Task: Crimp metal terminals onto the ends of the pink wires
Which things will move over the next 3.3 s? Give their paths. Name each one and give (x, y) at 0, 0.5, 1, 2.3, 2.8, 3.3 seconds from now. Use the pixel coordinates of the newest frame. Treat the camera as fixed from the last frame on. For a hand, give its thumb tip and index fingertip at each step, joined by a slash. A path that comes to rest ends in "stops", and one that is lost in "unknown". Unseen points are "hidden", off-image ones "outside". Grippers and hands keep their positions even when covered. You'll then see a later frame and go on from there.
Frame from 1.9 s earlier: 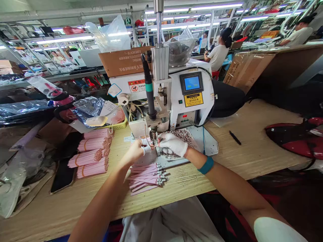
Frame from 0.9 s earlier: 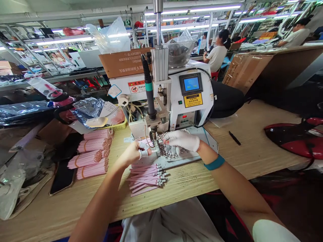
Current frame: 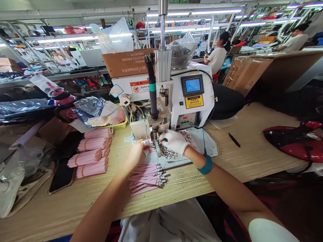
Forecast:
left hand: (148, 149)/(148, 149) (144, 152)/(147, 155) (151, 148)/(147, 153) stops

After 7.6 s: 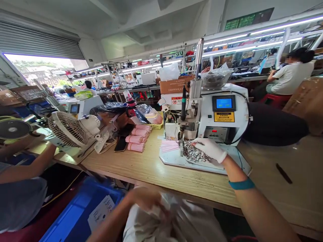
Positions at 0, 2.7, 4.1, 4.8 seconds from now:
bundle of plain pink wires: hidden (175, 169) (170, 145) (170, 148)
left hand: (159, 210)/(163, 206) (160, 149)/(160, 143) (182, 160)/(179, 145) (180, 168)/(179, 149)
right hand: (193, 144)/(192, 147) (181, 162)/(180, 161) (186, 154)/(186, 144) (186, 156)/(186, 145)

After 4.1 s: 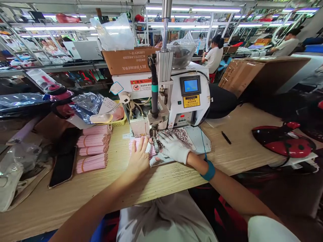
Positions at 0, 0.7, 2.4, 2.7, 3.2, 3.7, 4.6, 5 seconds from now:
bundle of plain pink wires: (141, 147) (141, 151) (147, 154) stops
pink wire: hidden hidden (148, 141) (148, 139) (150, 143) (151, 143) (150, 145) (149, 174)
left hand: (158, 159)/(151, 142) (158, 169)/(152, 147) (145, 144)/(147, 146) (142, 144)/(145, 146) (151, 146)/(147, 150) (151, 146)/(144, 149) (151, 147)/(147, 151) (142, 151)/(146, 151)
right hand: (160, 150)/(158, 138) (161, 152)/(159, 139) (162, 137)/(160, 137) (160, 141)/(159, 139) (157, 143)/(156, 140) (157, 143)/(156, 140) (161, 137)/(161, 136) (163, 138)/(161, 138)

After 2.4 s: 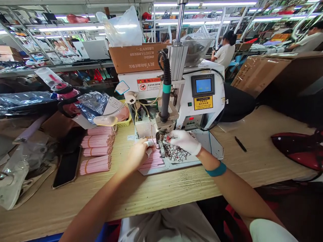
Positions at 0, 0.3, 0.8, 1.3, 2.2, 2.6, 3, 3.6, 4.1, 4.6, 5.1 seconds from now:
pink wire: (153, 144) (153, 142) (156, 147) (157, 147) (155, 149) (154, 181) stops
left hand: (151, 148)/(152, 149) (147, 148)/(150, 149) (157, 150)/(152, 154) (157, 150)/(149, 153) (157, 152)/(153, 155) (148, 155)/(151, 154) (149, 152)/(153, 154) (155, 148)/(154, 152) stops
right hand: (169, 141)/(167, 140) (167, 145)/(166, 142) (163, 147)/(163, 144) (163, 147)/(163, 144) (168, 141)/(168, 139) (170, 141)/(167, 141) (174, 138)/(169, 137) (168, 141)/(168, 141) (162, 147)/(163, 145) stops

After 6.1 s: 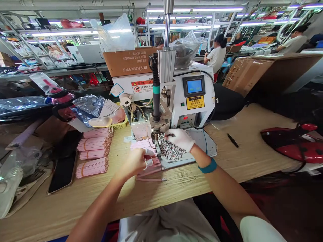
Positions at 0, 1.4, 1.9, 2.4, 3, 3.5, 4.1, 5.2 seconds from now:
pink wire: (150, 172) (151, 180) stops
pink wire: hidden (153, 147) (153, 147) (154, 146) (156, 182) stops
left hand: (151, 160)/(153, 161) (153, 150)/(149, 153) unknown
right hand: (167, 137)/(165, 137) (159, 147)/(160, 143) (159, 147)/(160, 143) (161, 146)/(161, 142) (163, 138)/(160, 139) (162, 142)/(161, 142) (162, 143)/(163, 141) (159, 146)/(159, 143)

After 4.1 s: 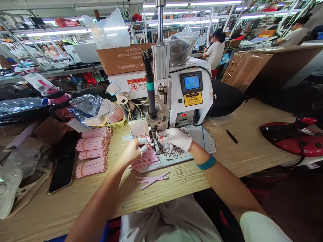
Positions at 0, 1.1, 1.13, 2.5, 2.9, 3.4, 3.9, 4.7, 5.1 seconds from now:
pink wire: (150, 145) (151, 144) (151, 144) (150, 154) (151, 175) stops
left hand: (150, 147)/(147, 151) (151, 148)/(148, 152) (151, 148)/(148, 152) (151, 154)/(150, 156) (143, 154)/(147, 154) (145, 152)/(150, 154) (150, 147)/(147, 151) stops

